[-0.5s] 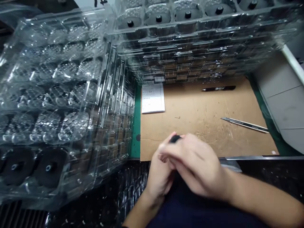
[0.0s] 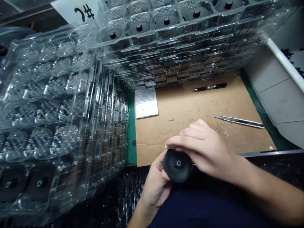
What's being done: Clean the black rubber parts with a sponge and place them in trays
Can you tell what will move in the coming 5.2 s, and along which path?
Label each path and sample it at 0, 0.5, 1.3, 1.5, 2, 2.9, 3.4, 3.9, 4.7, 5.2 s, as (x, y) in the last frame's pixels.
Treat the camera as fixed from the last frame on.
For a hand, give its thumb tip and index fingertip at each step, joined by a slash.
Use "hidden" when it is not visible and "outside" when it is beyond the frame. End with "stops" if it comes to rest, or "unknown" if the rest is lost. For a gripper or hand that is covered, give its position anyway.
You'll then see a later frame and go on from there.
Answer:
black rubber disc with a central hub: (169, 154) (176, 163) (162, 150) (162, 157) (167, 166) (163, 156) (167, 158) (166, 152) (173, 155) (182, 159)
cream wedge-shaped sponge: hidden (159, 147) (159, 162) (159, 165) (181, 140) (174, 159) (202, 141) (198, 141) (182, 151) (188, 149)
right hand: (176, 159)/(163, 157) (179, 146)/(166, 142) (164, 165)/(152, 158) (174, 172)/(158, 165) (185, 141)/(176, 136) (183, 165)/(171, 153) (204, 145)/(197, 131) (199, 138)/(191, 133) (192, 157)/(182, 149) unknown

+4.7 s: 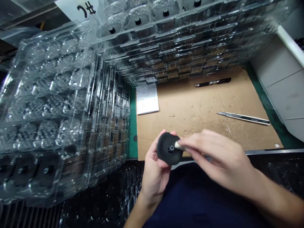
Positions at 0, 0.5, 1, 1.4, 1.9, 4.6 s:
black rubber disc with a central hub: (170, 149) (176, 151) (174, 138) (175, 137) (175, 134) (164, 147)
cream wedge-shaped sponge: (180, 146) (188, 144) (192, 143) (200, 133) (201, 134) hidden
left hand: (164, 158)/(164, 133) (170, 175)/(167, 133) (162, 143)/(171, 124) (163, 138)/(173, 125) (162, 133)/(176, 124) (151, 156)/(162, 132)

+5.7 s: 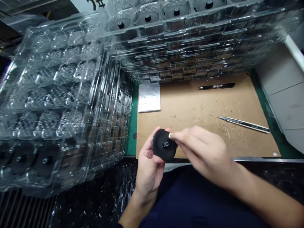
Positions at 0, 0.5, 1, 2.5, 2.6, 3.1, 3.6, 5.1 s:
black rubber disc with a central hub: (165, 145) (162, 149) (161, 145) (179, 137) (178, 135) (179, 147) (169, 150) (162, 147)
cream wedge-shaped sponge: (171, 136) (169, 140) (172, 165) (197, 137) (195, 137) (198, 147) (190, 140) (184, 140)
left hand: (161, 157)/(159, 131) (157, 161)/(156, 133) (153, 158)/(157, 130) (165, 134)/(178, 125) (165, 133)/(173, 122) (169, 152)/(171, 131) (158, 160)/(161, 134) (159, 166)/(150, 137)
right hand: (185, 147)/(174, 140) (179, 148)/(169, 144) (183, 160)/(172, 156) (197, 143)/(197, 135) (196, 141)/(195, 135) (202, 156)/(192, 146) (194, 158)/(185, 151) (186, 159)/(176, 148)

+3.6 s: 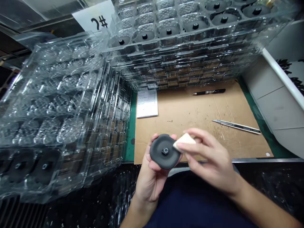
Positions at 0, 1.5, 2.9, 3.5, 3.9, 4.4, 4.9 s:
black rubber disc with a central hub: (165, 151) (158, 149) (158, 140) (159, 137) (162, 140) (159, 142) (156, 145)
cream wedge-shaped sponge: (184, 142) (179, 142) (195, 142) (187, 137) (172, 135) (168, 139) (164, 148)
left hand: (154, 161)/(158, 137) (155, 167)/(146, 140) (151, 150)/(148, 130) (154, 145)/(151, 128) (163, 154)/(153, 133) (159, 158)/(149, 134) (156, 155)/(146, 135)
right hand: (189, 159)/(179, 152) (182, 160)/(171, 149) (194, 146)/(190, 133) (189, 138)/(185, 132) (183, 150)/(172, 143) (178, 148)/(168, 142) (174, 147)/(164, 139)

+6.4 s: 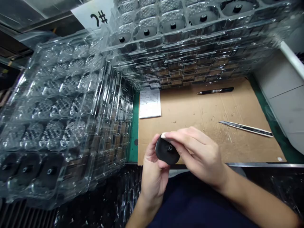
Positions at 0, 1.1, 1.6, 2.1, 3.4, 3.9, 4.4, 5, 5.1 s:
black rubber disc with a central hub: (168, 149) (172, 152) (173, 156) (175, 160) (175, 165) (170, 162) (169, 163) (165, 159) (161, 160)
cream wedge-shaped sponge: (164, 136) (198, 154) (178, 145) (165, 142) hidden (193, 141) (171, 144) (173, 152) (169, 155)
left hand: (168, 160)/(156, 139) (160, 160)/(169, 136) unknown
right hand: (182, 151)/(172, 142) (200, 154)/(193, 147) (185, 155)/(172, 146) (182, 154)/(171, 145) (180, 159)/(167, 154) (195, 147)/(186, 138) (185, 150)/(174, 148) (186, 159)/(171, 152) (182, 164)/(168, 157)

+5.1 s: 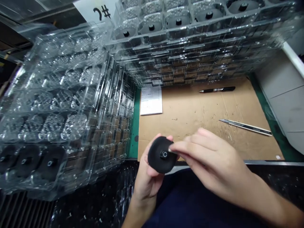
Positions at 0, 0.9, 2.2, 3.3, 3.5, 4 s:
black rubber disc with a central hub: (163, 155) (161, 151) (169, 148) (167, 148) (168, 147) (162, 144)
cream wedge-shaped sponge: (171, 149) (170, 157) (187, 141) (177, 157) (176, 149) (189, 141)
left hand: (153, 168)/(159, 138) (158, 165)/(154, 136) (166, 169)/(160, 136) (165, 169)/(157, 138) (165, 168)/(159, 136) (154, 158)/(155, 133)
right hand: (183, 158)/(170, 150) (184, 163)/(170, 154) (199, 155)/(188, 142) (188, 161)/(176, 154) (189, 157)/(178, 147) (195, 148)/(188, 141)

